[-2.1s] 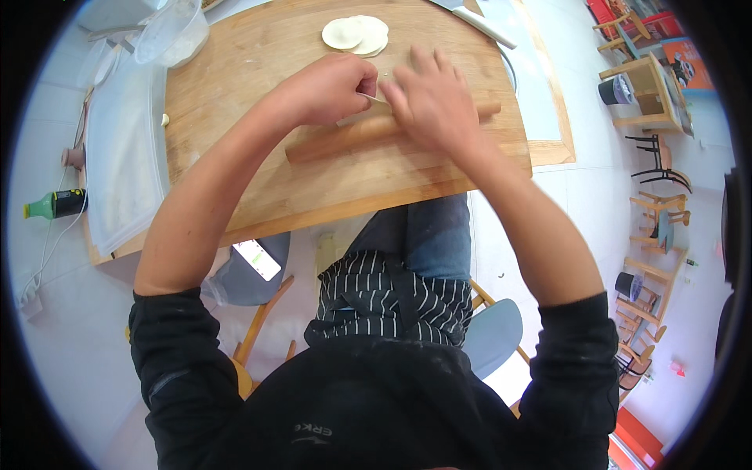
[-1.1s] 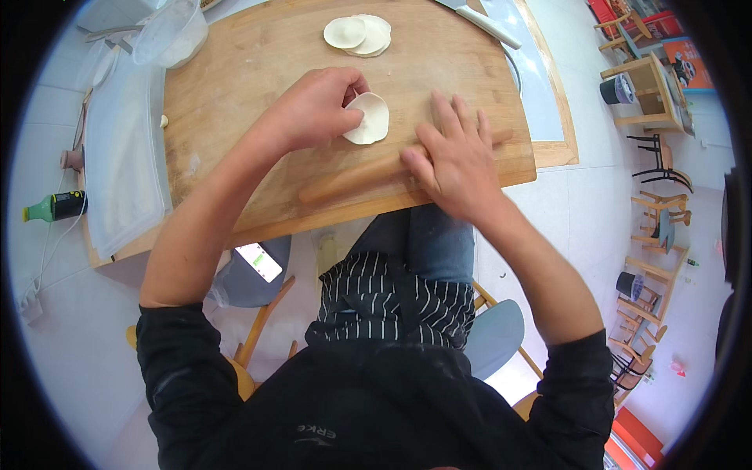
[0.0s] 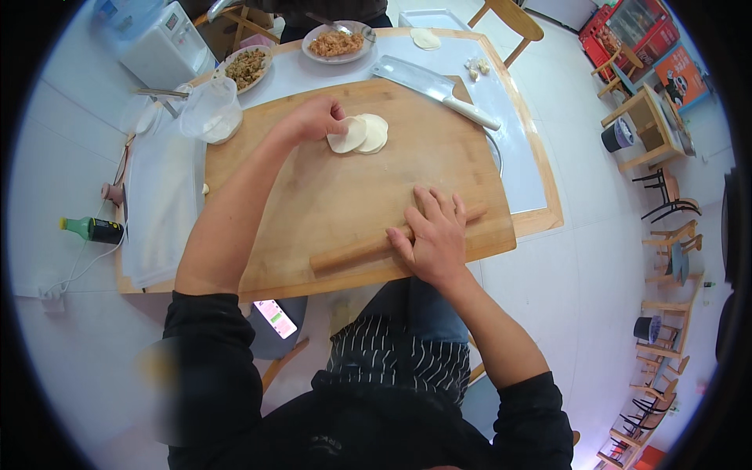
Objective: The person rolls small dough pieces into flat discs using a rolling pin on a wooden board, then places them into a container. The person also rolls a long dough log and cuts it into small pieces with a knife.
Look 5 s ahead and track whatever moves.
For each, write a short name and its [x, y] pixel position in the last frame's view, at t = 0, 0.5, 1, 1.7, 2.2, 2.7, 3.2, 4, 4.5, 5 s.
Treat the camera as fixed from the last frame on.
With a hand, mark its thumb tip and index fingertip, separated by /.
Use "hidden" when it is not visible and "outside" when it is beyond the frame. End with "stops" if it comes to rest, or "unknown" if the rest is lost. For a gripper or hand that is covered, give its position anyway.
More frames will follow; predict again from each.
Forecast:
wooden rolling pin: [399, 241] [394, 244] [367, 226] [360, 189] stops
stack of dough discs: [369, 133] [365, 135] [378, 135] [372, 136] [377, 137] [377, 141] [378, 157] hidden hidden hidden
translucent plastic lid: [162, 202] [162, 202] [162, 202] [165, 204] [165, 210] [167, 213] [138, 226] [102, 248] [106, 231] [106, 253]
left hand: [342, 131]/[340, 124] [359, 129]/[359, 124] [292, 190]/[287, 191] [172, 269]/[180, 267] [172, 267]/[176, 266] [175, 277]/[168, 270] [153, 299]/[144, 290] [132, 339]/[126, 329] [118, 317]/[115, 302] [119, 336]/[116, 321]
right hand: [391, 233]/[410, 211] [394, 231]/[413, 218] [402, 191]/[418, 171] [369, 141]/[382, 118] [372, 142]/[383, 116] [371, 147]/[380, 115] [372, 155]/[380, 124] [179, 200]/[186, 189] [177, 194]/[174, 193] [191, 212]/[185, 205]

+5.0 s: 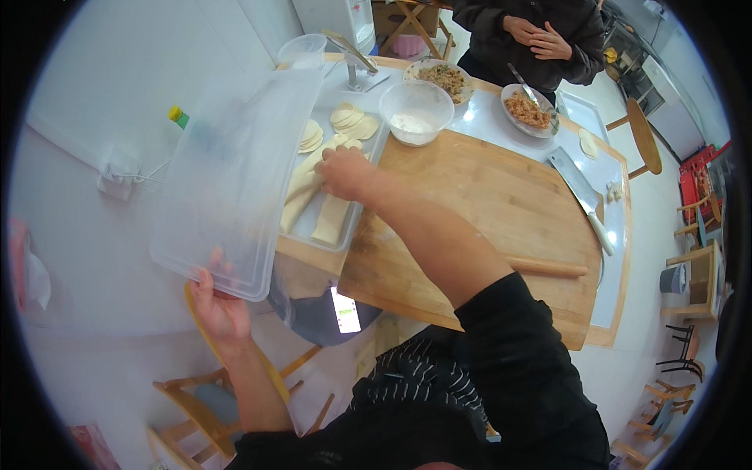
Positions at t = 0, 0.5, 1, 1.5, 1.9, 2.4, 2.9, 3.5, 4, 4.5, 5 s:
wooden rolling pin: [528, 266] [528, 266] [528, 266] [528, 266] [528, 266] [524, 261] [567, 217] [549, 207] stops
translucent plastic lid: [235, 182] [224, 180] [224, 163] [307, 168] [314, 166] stops
long dough log: hidden hidden [384, 164] [541, 209] [529, 191] [530, 226] [484, 239] [479, 237] [502, 270] [491, 307] [496, 304]
left hand: [197, 270]/[196, 249] [194, 270]/[195, 251] [215, 256]/[210, 238] [286, 223]/[284, 211] [288, 226]/[287, 246] [485, 230]/[487, 206] [437, 251]/[440, 233] [452, 232]/[440, 226] [486, 243]/[478, 231] [461, 320]/[464, 284] [456, 322]/[461, 278]
right hand: [331, 184]/[325, 173] [286, 190]/[281, 189] [397, 167]/[422, 160] [553, 195]/[562, 188] [548, 194]/[552, 185] [535, 274]/[539, 266] [580, 235]/[580, 233] [491, 242]/[498, 247] [513, 251]/[515, 254] [471, 322]/[487, 304] [512, 325]/[532, 309]

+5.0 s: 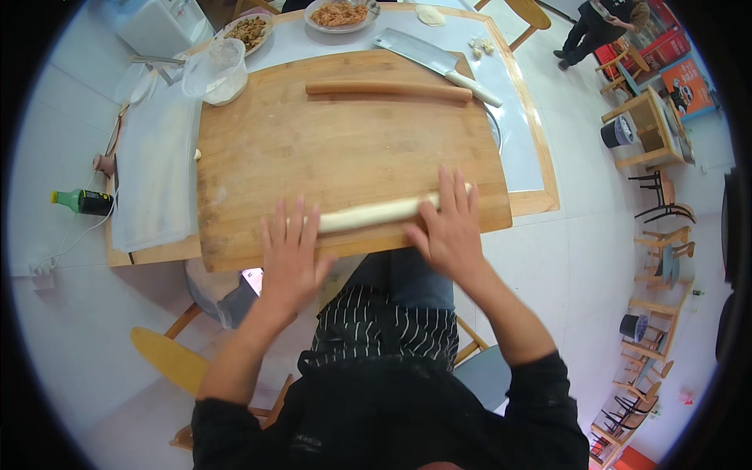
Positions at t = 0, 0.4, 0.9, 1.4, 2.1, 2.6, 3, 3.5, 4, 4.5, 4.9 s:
long dough log: [370, 214] [365, 163] [373, 187] [379, 219] [375, 190] [375, 206] [375, 196] [375, 197] [380, 190] [377, 177] [385, 179]
left hand: [335, 252]/[313, 203] [322, 151]/[288, 120] [410, 193]/[379, 149] [369, 226]/[362, 190] [360, 178]/[343, 139] [361, 195]/[349, 157] [352, 189]/[334, 149] [327, 194]/[310, 155] [323, 185]/[306, 146] [299, 164]/[282, 133] [404, 162]/[390, 127]
right hand: [407, 229]/[423, 203] [405, 138]/[424, 122] [402, 148]/[420, 125] [362, 218]/[372, 195] [363, 165]/[381, 144] [370, 177]/[389, 156] [380, 173]/[402, 150] [406, 171]/[428, 149] [418, 169]/[440, 145] [430, 138]/[449, 116] [419, 139]/[438, 121]

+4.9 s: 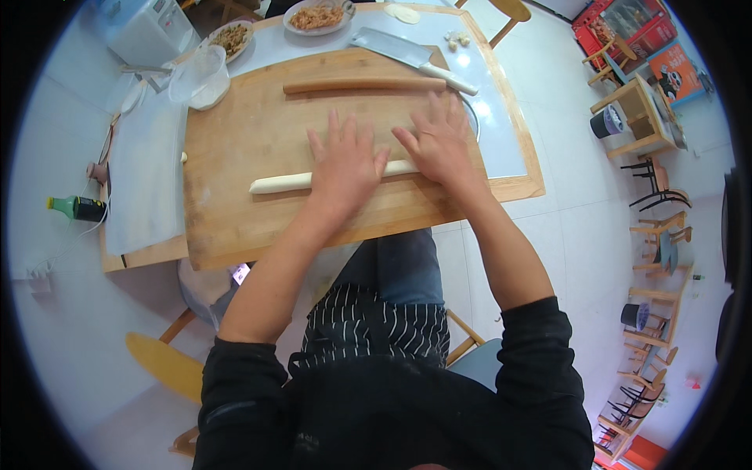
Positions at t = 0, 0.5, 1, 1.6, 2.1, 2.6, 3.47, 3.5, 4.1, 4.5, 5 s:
long dough log: [364, 173] [363, 167] [353, 182] [355, 223] [352, 180] [354, 182] [346, 167] [346, 165] [337, 187] [341, 198] [344, 222]
left hand: [381, 154]/[366, 121] [360, 147]/[340, 115] [395, 231]/[386, 184] [319, 237]/[314, 200] [284, 167]/[266, 132] [276, 172]/[245, 149] [247, 199]/[247, 182] [242, 198]/[241, 181] [286, 159]/[279, 137] [263, 200]/[247, 170] [269, 247]/[246, 208]
right hand: [395, 131]/[414, 113] [402, 118]/[423, 102] [407, 185]/[421, 161] [347, 225]/[361, 197] [407, 139]/[425, 121] [419, 142]/[440, 125] [451, 163]/[454, 163] [450, 161]/[452, 161] [298, 160]/[310, 140] [372, 172]/[390, 148] [413, 216]/[429, 196]

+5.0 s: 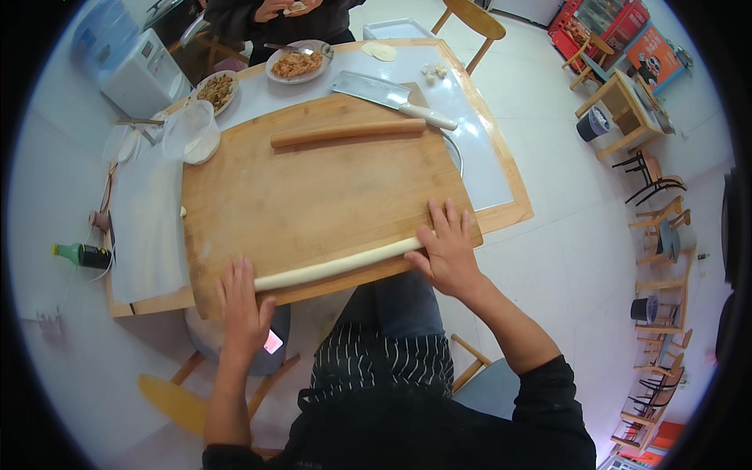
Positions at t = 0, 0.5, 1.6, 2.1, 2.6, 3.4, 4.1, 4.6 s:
wooden rolling pin: [349, 130] [349, 130] [344, 132] [457, 124] [413, 157] [365, 145] [299, 142] [299, 142]
long dough log: [341, 266] [332, 213] [329, 235] [327, 234] [328, 233] [330, 237] [329, 229] [320, 227]
cleaver with white handle: [392, 96] [392, 96] [392, 96] [392, 96] [392, 96] [461, 112] [462, 220] [451, 177]
left hand: [272, 295]/[247, 259] [324, 214]/[315, 185] [334, 245]/[327, 230] [399, 217]/[402, 199] [397, 220]/[401, 207] [379, 155]/[383, 144] [398, 221]/[403, 207] [380, 201]/[375, 191]
right hand: [406, 255]/[420, 233] [306, 205]/[317, 186] [400, 145]/[398, 138] [476, 207]/[479, 197] [444, 198]/[451, 193] [479, 172]/[483, 170] [480, 276]/[476, 278] [464, 228]/[469, 221]

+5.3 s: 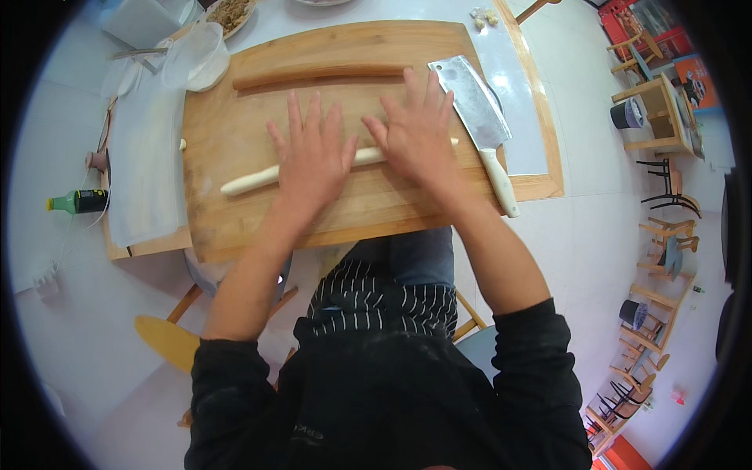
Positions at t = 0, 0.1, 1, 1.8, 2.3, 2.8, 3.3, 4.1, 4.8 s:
long dough log: [341, 161] [341, 154] [341, 164] [340, 159] [334, 160] [327, 163] [322, 160] [315, 162] [316, 165]
cleaver with white handle: [479, 123] [479, 123] [477, 120] [463, 188] [452, 167] [446, 182] [440, 165] [425, 170] [416, 199]
left hand: [353, 142]/[334, 105] [345, 133]/[326, 97] [377, 172]/[382, 150] [421, 152]/[424, 147] [423, 150]/[428, 141] [401, 152]/[408, 146] [401, 153]/[410, 144] [391, 157]/[399, 146] [376, 161]/[386, 149]
right hand: [365, 120]/[385, 98] [366, 115]/[387, 92] [483, 177]/[492, 168] [479, 256]/[479, 267] [467, 222]/[469, 230] [464, 247]/[465, 262] [456, 221]/[460, 229] [443, 223]/[446, 232] [430, 265]/[435, 268]

